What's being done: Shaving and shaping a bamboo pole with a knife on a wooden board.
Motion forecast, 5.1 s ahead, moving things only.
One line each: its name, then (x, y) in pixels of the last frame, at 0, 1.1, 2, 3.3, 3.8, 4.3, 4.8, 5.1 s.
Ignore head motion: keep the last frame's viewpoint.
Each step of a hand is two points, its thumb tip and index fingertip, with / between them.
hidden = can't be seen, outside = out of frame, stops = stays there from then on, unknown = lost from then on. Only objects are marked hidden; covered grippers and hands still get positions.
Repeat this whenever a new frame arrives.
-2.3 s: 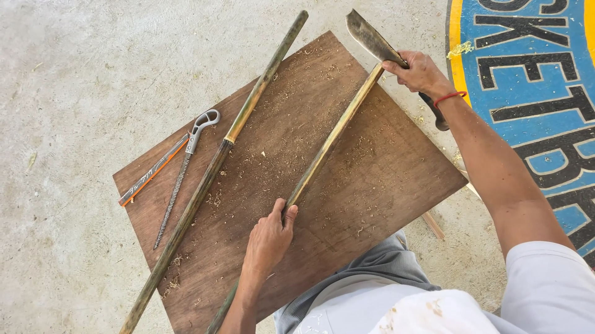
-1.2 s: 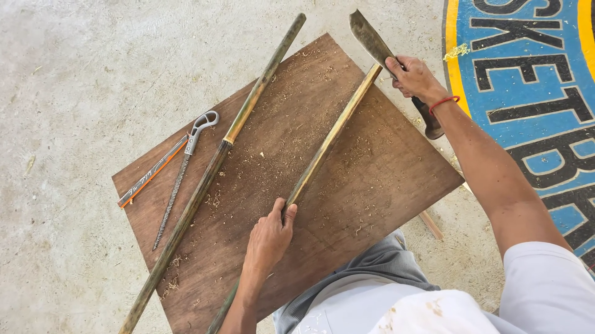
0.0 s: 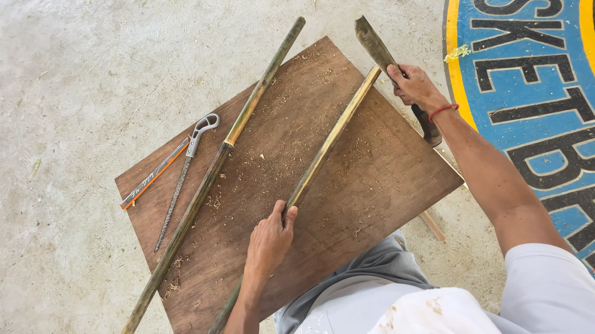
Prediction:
large machete knife with dark handle: (394, 74) (400, 74) (390, 84) (402, 80) (399, 76) (405, 76) (389, 87) (419, 59)
bamboo pole with shaved pale end: (297, 194) (301, 191) (301, 190) (308, 178) (308, 181) (309, 180) (309, 177) (306, 187)
left hand: (293, 207)/(289, 214) (301, 191)/(292, 206) (294, 223)/(278, 228) (290, 219)/(281, 203) (293, 218)/(283, 203) (295, 216)/(286, 201) (296, 215)/(286, 199) (289, 227)/(279, 212)
right hand: (390, 67)/(394, 83) (394, 68)/(393, 79) (383, 84)/(394, 95) (395, 73)/(402, 81) (396, 70)/(403, 79) (394, 72)/(402, 84) (385, 89)/(385, 90) (409, 50)/(414, 67)

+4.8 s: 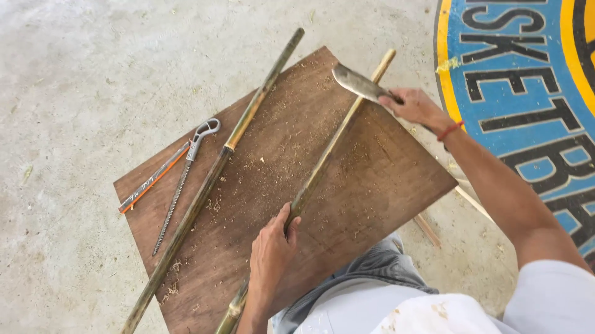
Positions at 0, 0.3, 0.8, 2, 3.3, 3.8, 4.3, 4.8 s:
large machete knife with dark handle: (387, 96) (415, 69) (413, 71) (410, 71) (400, 70) (407, 60) (410, 67) (413, 83)
bamboo pole with shaved pale end: (311, 182) (307, 192) (307, 195) (308, 196) (304, 192) (306, 192) (305, 190) (299, 195)
left hand: (297, 220)/(287, 204) (291, 232)/(280, 217) (288, 240)/(278, 224) (288, 241)/(281, 227) (286, 237)/(276, 223) (287, 235)/(277, 219) (284, 236)/(274, 221) (282, 233)/(274, 218)
right hand: (383, 97)/(383, 98) (405, 60)/(410, 76) (405, 60)/(407, 75) (396, 65)/(404, 78) (393, 70)/(404, 84) (400, 59)/(410, 70) (399, 61)/(410, 78) (404, 76)/(412, 94)

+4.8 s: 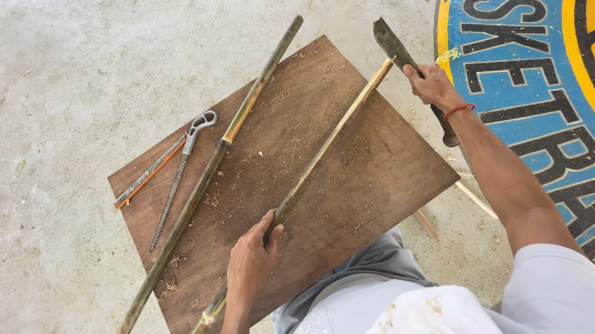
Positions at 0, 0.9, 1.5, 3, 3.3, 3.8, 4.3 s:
large machete knife with dark handle: (414, 73) (407, 72) (412, 65) (401, 99) (411, 66) (404, 86) (405, 87)
bamboo pole with shaved pale end: (298, 189) (301, 190) (306, 187) (311, 180) (314, 184) (319, 177) (320, 174)
left hand: (281, 228)/(273, 213) (290, 221)/(279, 207) (291, 225)/(284, 212) (295, 214)/(288, 202) (299, 218)/(291, 205) (302, 208)/(295, 198) (304, 210)/(299, 201)
right hand: (404, 67)/(413, 85) (397, 69)/(403, 87) (401, 60)/(410, 75) (393, 92)/(397, 99) (400, 60)/(409, 74) (397, 85)/(405, 91) (399, 87)/(405, 94)

